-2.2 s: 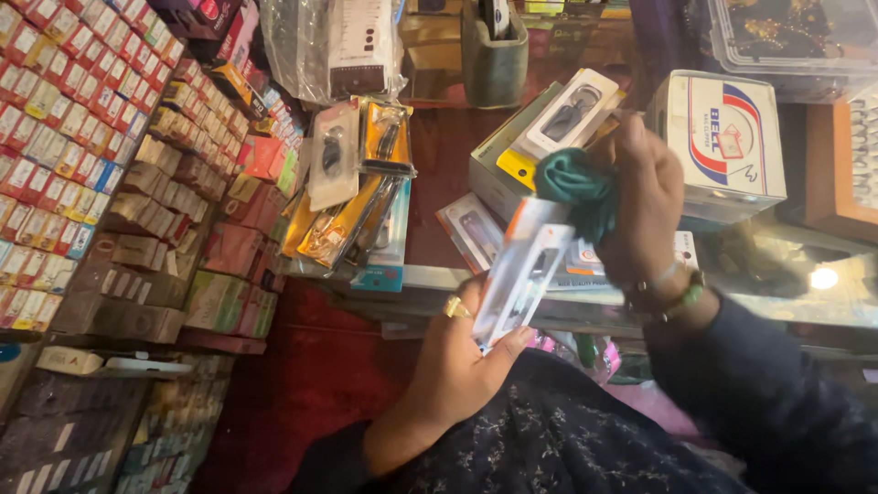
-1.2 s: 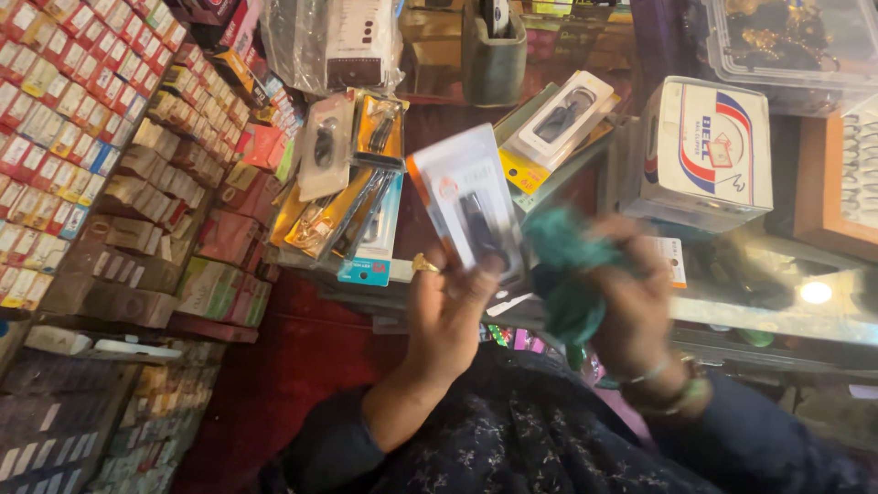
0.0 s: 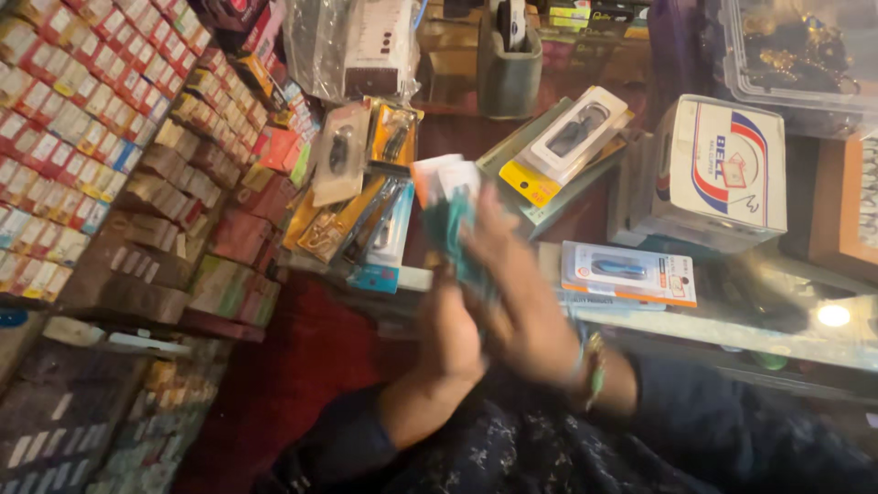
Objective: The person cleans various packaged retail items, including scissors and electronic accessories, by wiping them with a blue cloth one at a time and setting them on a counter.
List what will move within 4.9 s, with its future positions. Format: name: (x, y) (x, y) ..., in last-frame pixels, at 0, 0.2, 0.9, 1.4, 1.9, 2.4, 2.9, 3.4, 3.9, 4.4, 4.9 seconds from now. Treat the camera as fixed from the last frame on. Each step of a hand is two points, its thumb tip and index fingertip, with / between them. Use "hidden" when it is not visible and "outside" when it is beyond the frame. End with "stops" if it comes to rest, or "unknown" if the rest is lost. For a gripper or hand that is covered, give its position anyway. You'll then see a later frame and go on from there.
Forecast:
teal cleaning cloth: (454, 236) (460, 277) (460, 166) (474, 168) (466, 188) (472, 287) (585, 321) (610, 289) (649, 386) (750, 298) (739, 400)
white-and-orange packs of metal nail clippers: (453, 220) (441, 226) (485, 277) (484, 274) (482, 270) (472, 239) (457, 236) (488, 245) (547, 268) (651, 278) (646, 263)
left hand: (442, 256)/(480, 221) (432, 260)/(473, 216) (472, 288)/(488, 254) (460, 282)/(478, 235) (464, 283)/(498, 250) (460, 277)/(478, 251) (427, 241)/(480, 199) (467, 250)/(505, 205) (576, 292)/(582, 233) (639, 309)/(655, 318) (553, 313)/(532, 307)
right hand: (474, 291)/(473, 227) (473, 318)/(452, 255) (484, 208)/(463, 139) (470, 237)/(479, 156) (485, 186)/(486, 171) (491, 297)/(480, 266) (597, 315)/(584, 266) (637, 293)/(622, 270) (662, 363)/(628, 348) (752, 283)/(735, 292) (729, 399)/(731, 374)

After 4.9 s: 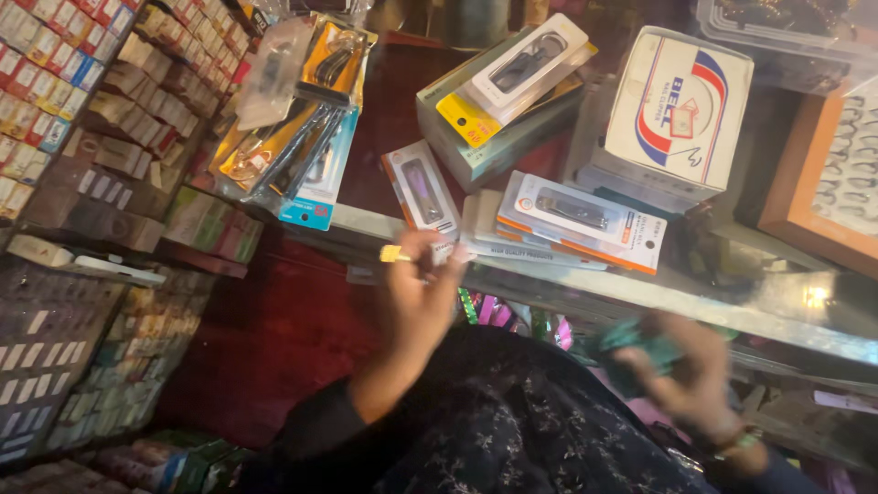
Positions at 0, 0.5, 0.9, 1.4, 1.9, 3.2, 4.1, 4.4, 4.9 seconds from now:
teal cleaning cloth: (634, 350) (483, 267) (280, 265) (296, 296) (348, 211) (351, 219) (338, 110) (308, 192) (365, 125)
white pack with pink nail clipper: (423, 196) (416, 229) (420, 183) (443, 185) (402, 265) (371, 194) (381, 218) (356, 193) (369, 199)
left hand: (458, 255)/(443, 249) (383, 274)/(380, 262) (350, 286)/(352, 262) (352, 273)/(362, 258) (344, 283)/(356, 255) (309, 250)/(283, 199) (283, 261)/(298, 180) (293, 210)/(289, 158) (312, 238)/(331, 185)
right hand: (622, 347)/(633, 325) (487, 250)/(482, 235) (307, 264)/(286, 230) (332, 275)/(342, 252) (367, 207)/(380, 183) (341, 247)/(342, 226) (371, 157)/(376, 104) (376, 221)/(353, 189) (408, 102)/(397, 66)

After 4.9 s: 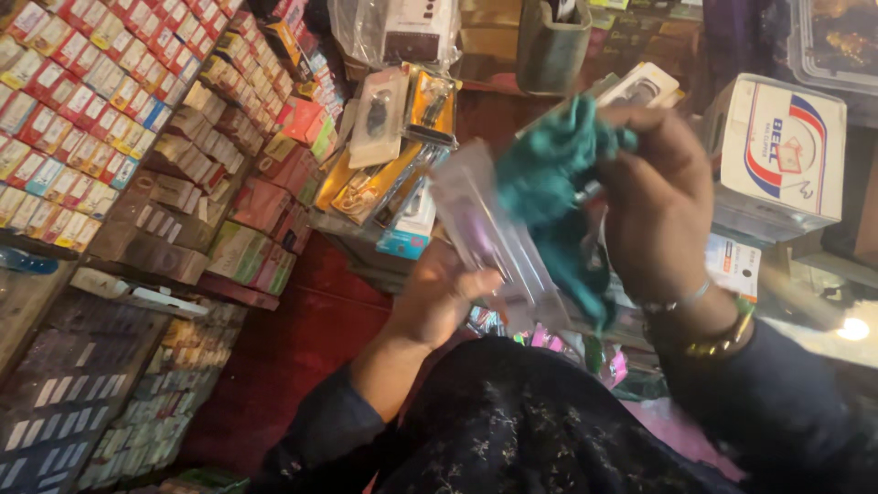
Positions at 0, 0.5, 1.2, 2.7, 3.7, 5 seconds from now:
teal cleaning cloth: (556, 178) (596, 226) (522, 247) (496, 233) (653, 259) (515, 236)
white pack with pink nail clipper: (494, 240) (463, 196) (514, 196) (508, 307) (495, 188) (495, 188)
white-and-yellow pack of small scissors: (635, 93) (635, 93) (635, 93) (635, 93) (695, 101) (533, 221)
left hand: (492, 281)/(500, 230) (462, 207)/(462, 187) (520, 273)/(521, 241) (499, 304)/(512, 286) (660, 144)/(615, 105) (516, 290)/(519, 264)
right hand: (610, 160)/(598, 127) (582, 248)/(605, 198) (524, 243)/(531, 159) (510, 225)/(496, 177) (688, 250)/(666, 210) (511, 281)/(520, 226)

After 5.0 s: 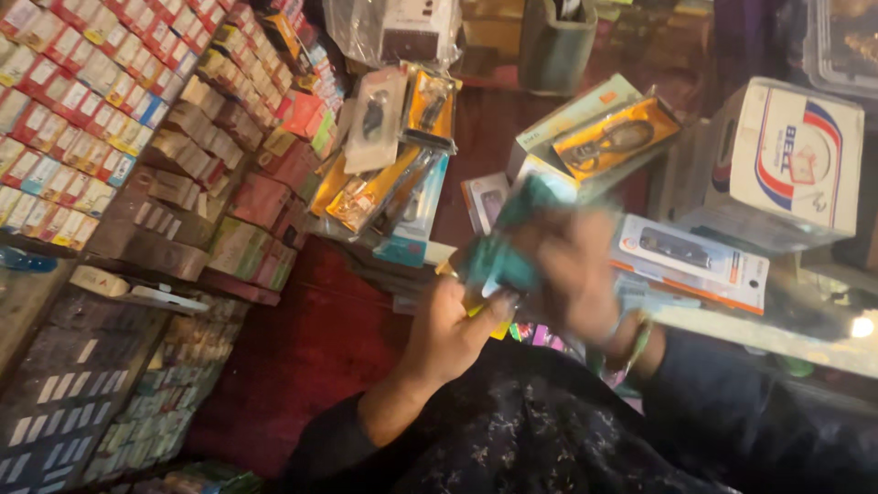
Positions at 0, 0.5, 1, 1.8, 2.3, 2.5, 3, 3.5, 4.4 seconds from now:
teal cleaning cloth: (505, 244) (529, 205) (537, 168) (568, 272) (503, 288) (494, 291) (537, 342) (545, 399) (638, 292)
white-and-yellow pack of small scissors: (519, 240) (506, 240) (524, 258) (484, 234) (488, 227) (462, 220) (440, 248) (495, 219) (528, 251)
orange pack of scissors: (615, 139) (615, 139) (615, 139) (615, 139) (615, 139) (615, 139) (615, 139) (615, 139) (631, 132)
left hand: (507, 299)/(510, 272) (497, 286)/(498, 249) (514, 278)/(490, 217) (473, 249)/(449, 194) (498, 263)/(508, 258) (489, 288)/(497, 258) (407, 246)/(443, 208) (493, 207)/(462, 165) (617, 168)/(594, 117)
right hand: (502, 289)/(510, 235) (549, 237)/(531, 184) (542, 203)/(551, 137) (572, 300)/(544, 252) (521, 328)/(513, 235) (504, 318)/(489, 228) (532, 332)/(498, 287) (560, 380)/(521, 380) (675, 283)/(637, 259)

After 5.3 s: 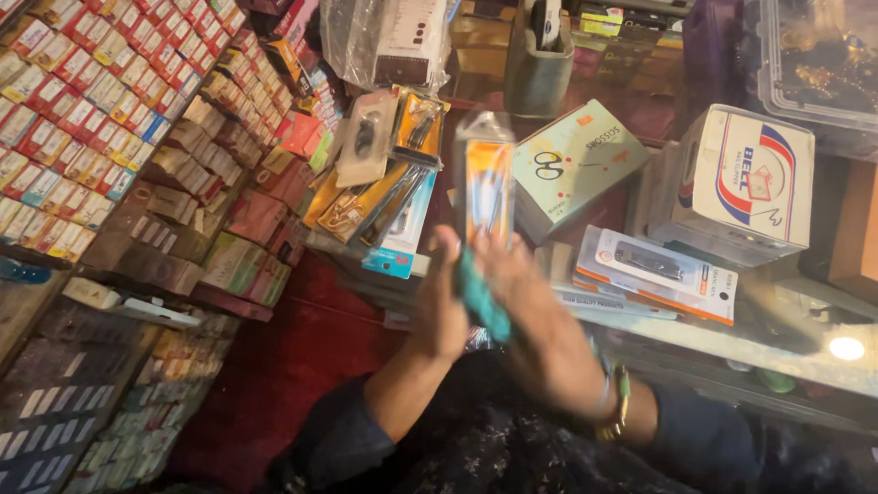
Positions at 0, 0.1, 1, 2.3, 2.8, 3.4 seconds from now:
teal cleaning cloth: (480, 295) (484, 326) (492, 313) (546, 273) (510, 218) (561, 187)
orange pack of scissors: (486, 206) (464, 206) (479, 219) (475, 240) stops
orange pack with metal nail clipper: (420, 128) (420, 128) (420, 128) (420, 128) (440, 99) (442, 213)
left hand: (441, 232)/(496, 217) (418, 234)/(485, 223) (458, 262)/(501, 249) (456, 181)/(430, 130) (444, 150)/(416, 108) (453, 270)/(450, 232)
right hand: (514, 321)/(480, 263) (529, 331)/(483, 280) (505, 320)/(483, 275) (564, 255)/(534, 243) (529, 211)/(502, 188) (536, 219)/(527, 184)

